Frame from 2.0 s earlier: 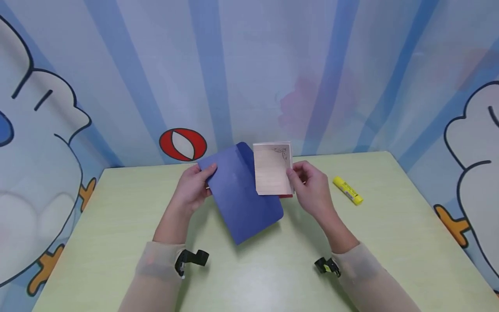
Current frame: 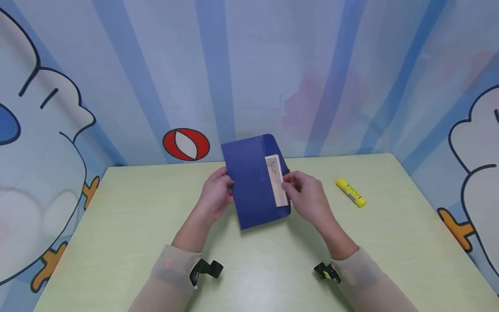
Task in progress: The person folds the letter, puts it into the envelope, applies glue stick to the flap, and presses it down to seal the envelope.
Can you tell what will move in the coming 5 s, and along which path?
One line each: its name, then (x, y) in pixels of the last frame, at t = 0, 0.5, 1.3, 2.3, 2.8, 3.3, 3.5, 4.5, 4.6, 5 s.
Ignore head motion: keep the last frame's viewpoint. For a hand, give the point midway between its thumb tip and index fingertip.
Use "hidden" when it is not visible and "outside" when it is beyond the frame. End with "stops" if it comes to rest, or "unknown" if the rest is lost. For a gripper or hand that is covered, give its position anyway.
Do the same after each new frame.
blue envelope: (253, 182) (258, 184) (269, 190) (248, 162) (252, 165) (254, 173) (255, 177) (258, 211) (258, 213) (260, 222)
folded beige letter: (276, 181) (272, 168) hidden hidden hidden hidden hidden hidden hidden hidden
left hand: (237, 174) (242, 176) (251, 177) (229, 164) (230, 165) (217, 161) (218, 171) (221, 207) (222, 210) (223, 216)
right hand: (279, 180) (273, 184) (275, 181) (287, 168) (282, 176) (284, 177) (287, 176) (289, 203) (290, 206) (292, 215)

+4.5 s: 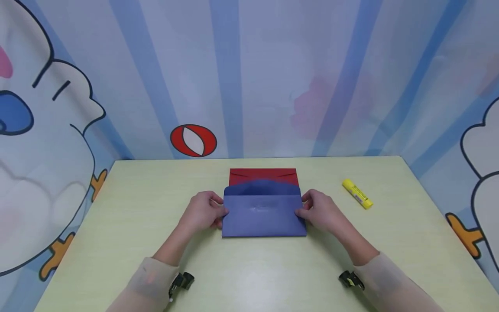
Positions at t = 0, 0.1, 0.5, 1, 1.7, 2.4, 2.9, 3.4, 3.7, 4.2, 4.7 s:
blue envelope: (264, 210) (264, 212) (265, 220) (266, 224) stops
yellow glue stick: (357, 194) (357, 194) (357, 194) (357, 194) (357, 194) (352, 187) (351, 188) (340, 178) (321, 177) (290, 182) (269, 187)
yellow glue stick cap: (347, 184) (347, 184) (347, 184) (347, 184) (347, 184) (347, 184) (346, 185) (335, 173) (318, 164) (296, 169) (281, 179)
left hand: (227, 204) (227, 207) (228, 213) (230, 216) (228, 188) (235, 181) (234, 180) (234, 179) (237, 179) (252, 182) (261, 186)
right hand: (295, 203) (295, 206) (297, 214) (297, 216) (310, 199) (342, 184) (343, 191) (330, 177) (313, 170) (289, 172) (271, 181)

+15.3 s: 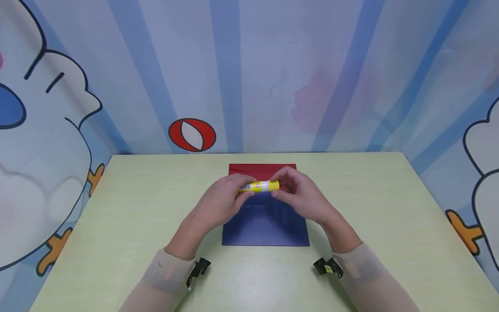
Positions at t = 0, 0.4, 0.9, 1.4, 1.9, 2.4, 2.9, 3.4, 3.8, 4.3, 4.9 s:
yellow glue stick: (253, 186) (253, 185) (249, 182) (247, 179) stops
yellow glue stick cap: (274, 185) (276, 183) (280, 181) (303, 175) (338, 182) (353, 189) (354, 193) stops
left hand: (254, 188) (253, 187) (250, 182) (248, 178) (251, 177) (248, 174) stops
right hand: (269, 186) (272, 184) (274, 179) (297, 175) (327, 181) (342, 186) (343, 190) (327, 170) (280, 175) (258, 186) (257, 187)

